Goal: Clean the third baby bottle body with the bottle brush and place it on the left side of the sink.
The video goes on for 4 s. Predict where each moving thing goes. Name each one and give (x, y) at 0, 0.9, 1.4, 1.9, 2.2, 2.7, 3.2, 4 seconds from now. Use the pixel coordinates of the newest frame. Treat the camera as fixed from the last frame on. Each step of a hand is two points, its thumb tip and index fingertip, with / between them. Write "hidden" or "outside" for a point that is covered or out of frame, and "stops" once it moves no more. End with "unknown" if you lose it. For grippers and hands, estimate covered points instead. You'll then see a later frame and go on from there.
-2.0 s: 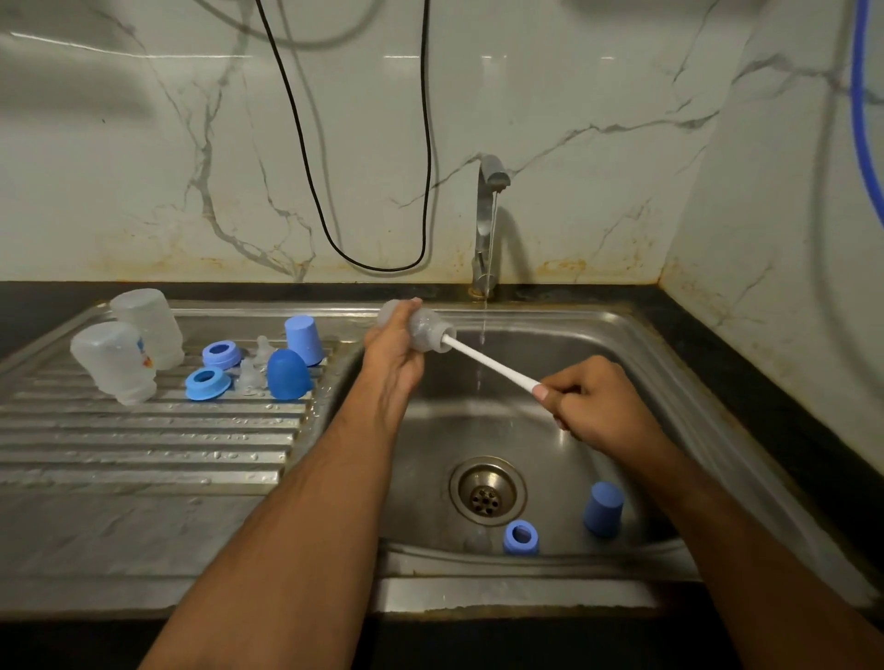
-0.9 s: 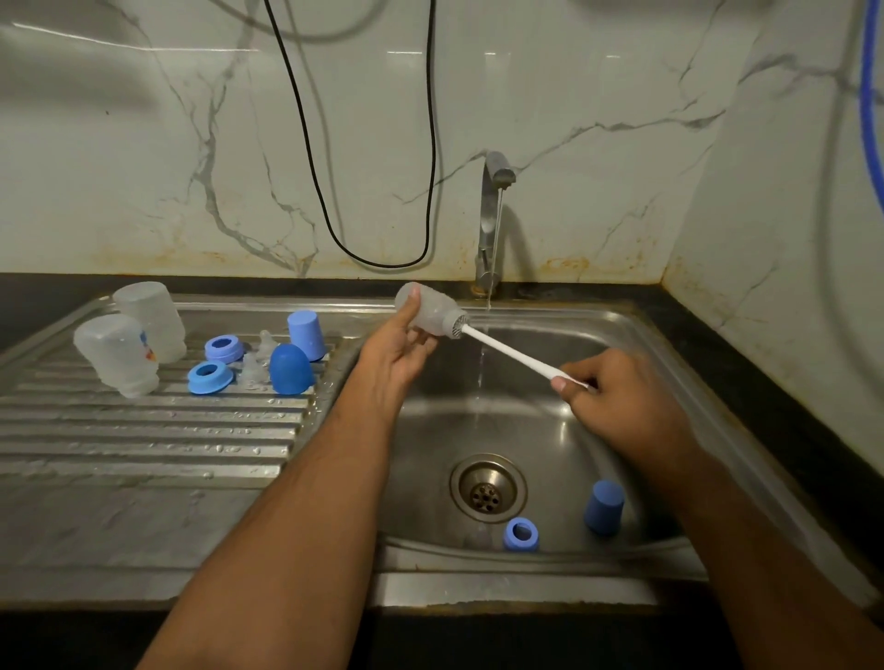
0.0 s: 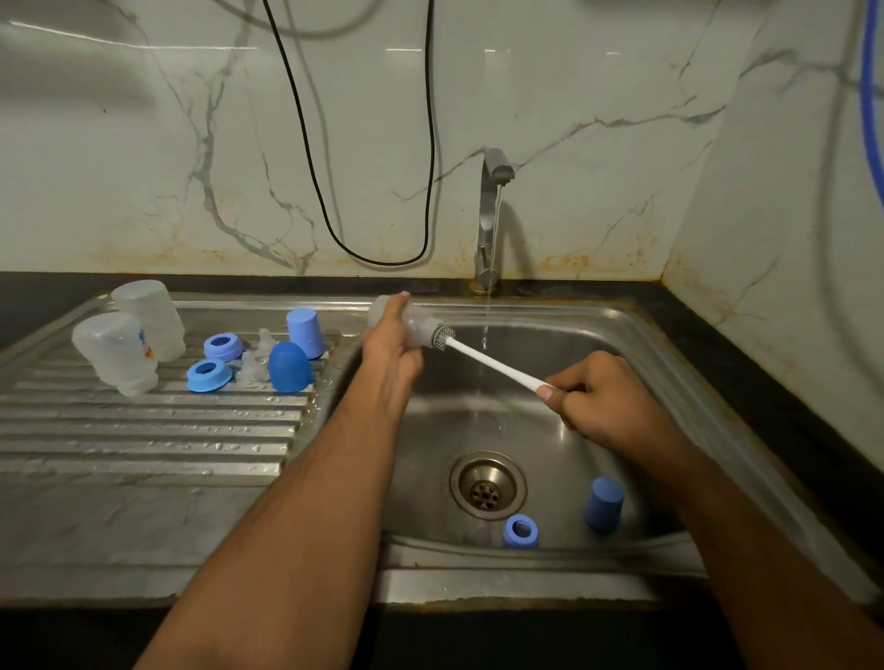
small clear baby bottle: (407, 322) (436, 330) (408, 324) (393, 326) (406, 322) (417, 319) (411, 324) (426, 323)
left hand: (418, 295)/(405, 311) (428, 291)/(431, 317) (413, 291)/(394, 314) (393, 297)/(379, 318) (412, 294)/(398, 313) (425, 290)/(406, 307) (416, 303)/(390, 321) (440, 306)/(408, 309)
right hand: (541, 386)/(540, 396) (532, 387)/(539, 404) (545, 377)/(544, 393) (554, 389)/(554, 397) (547, 387)/(549, 402) (552, 382)/(553, 393) (546, 386)/(543, 375) (520, 385)/(520, 393)

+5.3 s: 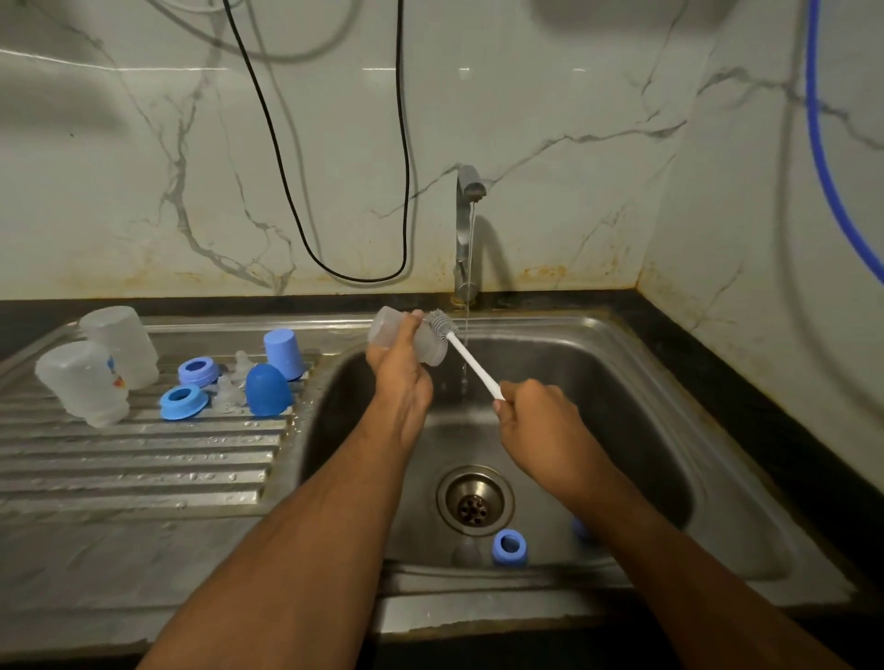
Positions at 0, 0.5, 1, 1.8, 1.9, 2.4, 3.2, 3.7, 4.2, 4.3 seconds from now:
small clear baby bottle: (409, 337) (400, 340) (407, 334) (421, 335) (413, 337) (443, 345) (410, 357) (394, 346) (399, 350) (404, 351)
white bottle brush with grey head: (488, 380) (481, 390) (486, 378) (493, 377) (490, 383) (482, 361) (470, 392) (465, 395) (475, 394) (475, 393)
left hand: (427, 313)/(401, 322) (417, 316)/(396, 331) (424, 317)/(405, 321) (437, 320)/(414, 323) (431, 318)/(410, 322) (409, 301)/(441, 321) (379, 315)/(408, 334) (368, 311)/(388, 334) (374, 310)/(391, 338) (376, 319)/(390, 343)
right hand: (498, 397)/(500, 410) (491, 407)/(492, 415) (497, 399)/(494, 407) (499, 391)/(500, 400) (498, 403)/(500, 409) (494, 378)/(490, 377) (483, 404)/(482, 415) (478, 412)/(475, 418) (489, 410)/(486, 421) (488, 409)/(487, 421)

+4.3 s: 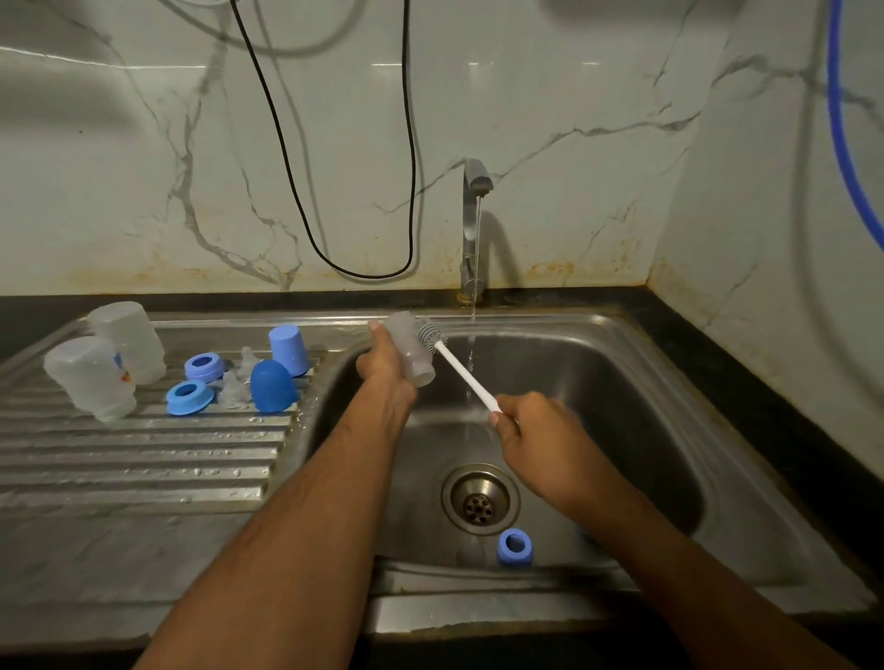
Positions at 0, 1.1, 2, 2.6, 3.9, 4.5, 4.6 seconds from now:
small clear baby bottle: (409, 348) (429, 344) (420, 331) (457, 344) (473, 353) stops
white bottle brush with grey head: (481, 391) (479, 378) (508, 406) (512, 379) (562, 375) stops
left hand: (381, 315)/(396, 340) (397, 295)/(423, 325) (417, 299)/(416, 315) (471, 360)/(458, 328) (490, 356)/(462, 327) (471, 342)/(443, 344) (471, 343)/(445, 354)
right hand: (493, 407)/(493, 419) (491, 393)/(489, 401) (521, 415)/(519, 424) (525, 393)/(522, 399) (580, 387)/(579, 398) (572, 389)/(573, 397) (571, 388)/(573, 400)

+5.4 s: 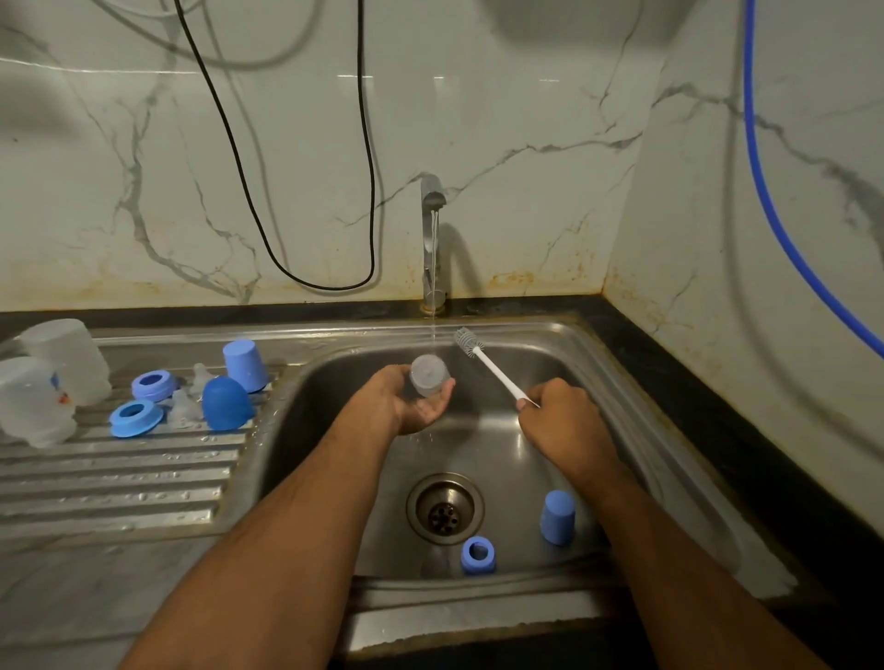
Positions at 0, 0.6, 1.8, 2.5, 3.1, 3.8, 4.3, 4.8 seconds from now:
small clear baby bottle: (427, 377) (425, 383) (429, 359) (434, 367) (427, 358) (428, 364) (407, 368) (382, 355)
white bottle brush with grey head: (512, 387) (511, 387) (512, 386) (512, 386) (508, 385) (507, 387) (503, 416) (474, 421)
left hand: (424, 365)/(441, 387) (441, 375)/(430, 391) (449, 383)/(422, 363) (452, 387)/(427, 366) (447, 378)/(422, 359) (445, 378)/(419, 356) (420, 366)/(384, 353) (402, 357)/(363, 316)
right hand: (528, 395)/(531, 407) (526, 397)/(528, 408) (525, 395)/(529, 403) (525, 394)/(530, 404) (522, 393)/(528, 403) (524, 395)/(527, 403) (517, 423)/(517, 428) (495, 431)/(492, 447)

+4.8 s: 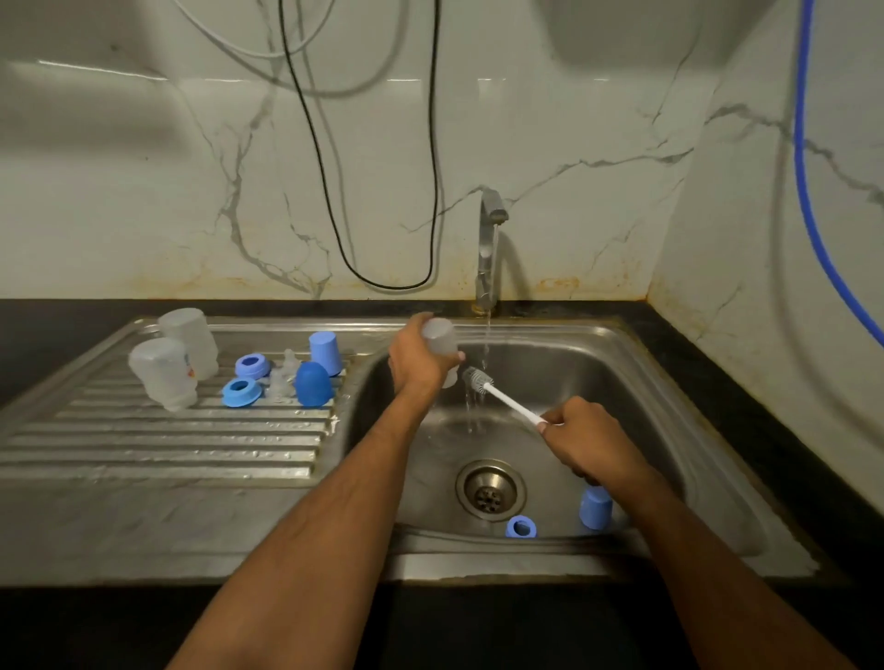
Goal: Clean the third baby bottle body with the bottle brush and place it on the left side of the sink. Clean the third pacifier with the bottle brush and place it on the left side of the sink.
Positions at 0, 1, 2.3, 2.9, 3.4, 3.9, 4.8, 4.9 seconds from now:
small clear baby bottle: (441, 349) (180, 385) (140, 401) (129, 408) stops
white bottle brush with grey head: (525, 412) (303, 365) (282, 378) (384, 365) (527, 389) (533, 386) (550, 389) (554, 392)
clear silicone pacifier nipple: hidden hidden hidden hidden hidden (492, 498) (490, 416) (488, 394)
left hand: (461, 352)/(428, 315) (187, 395)/(140, 367) (131, 401)/(76, 379) (211, 340)/(159, 315) (452, 399)/(442, 374) (489, 502)/(494, 485) (482, 417)/(485, 411) (480, 390)/(482, 386)
right hand: (544, 421)/(540, 435) (320, 379)/(313, 388) (295, 393)/(299, 387) (397, 383)/(398, 380) (547, 402)/(538, 402) (550, 395)/(542, 403) (562, 395)/(566, 400) (564, 398)/(568, 400)

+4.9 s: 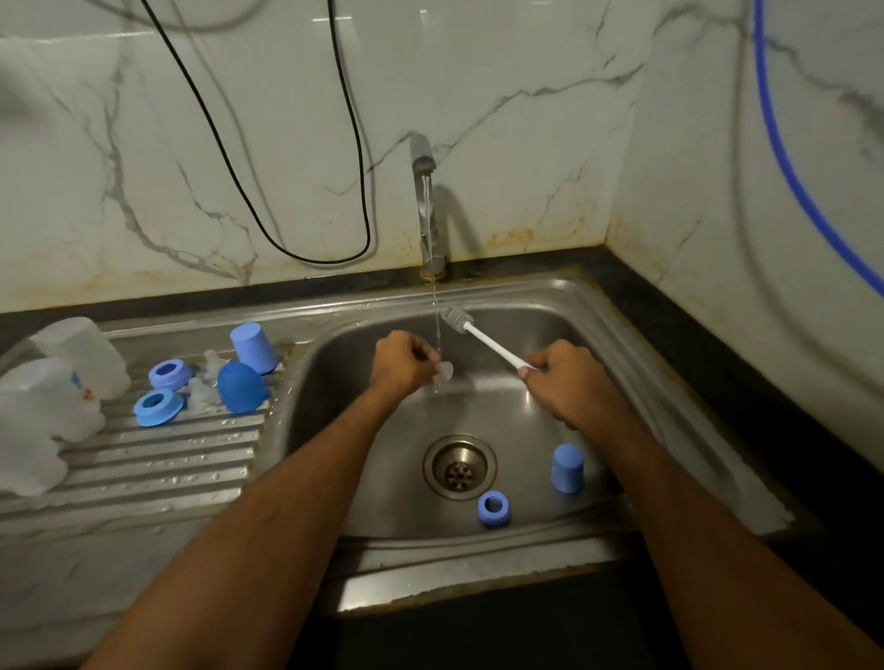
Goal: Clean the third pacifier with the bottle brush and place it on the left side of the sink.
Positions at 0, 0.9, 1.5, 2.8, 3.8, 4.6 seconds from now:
white bottle brush with grey head: (512, 359) (507, 362) (477, 379) (486, 374) (474, 368) (479, 380)
clear silicone pacifier nipple: (442, 370) (423, 343) (380, 346) (398, 345) (390, 335) (395, 325)
left hand: (436, 364)/(437, 361) (415, 340)/(421, 336) (373, 322)/(378, 334) (398, 336)/(406, 333) (393, 314)/(401, 320) (390, 304)/(401, 306)
right hand: (523, 364)/(528, 365) (518, 369)/(529, 376) (491, 390)/(486, 392) (506, 379)/(505, 392) (487, 375)/(489, 390) (495, 386)/(476, 394)

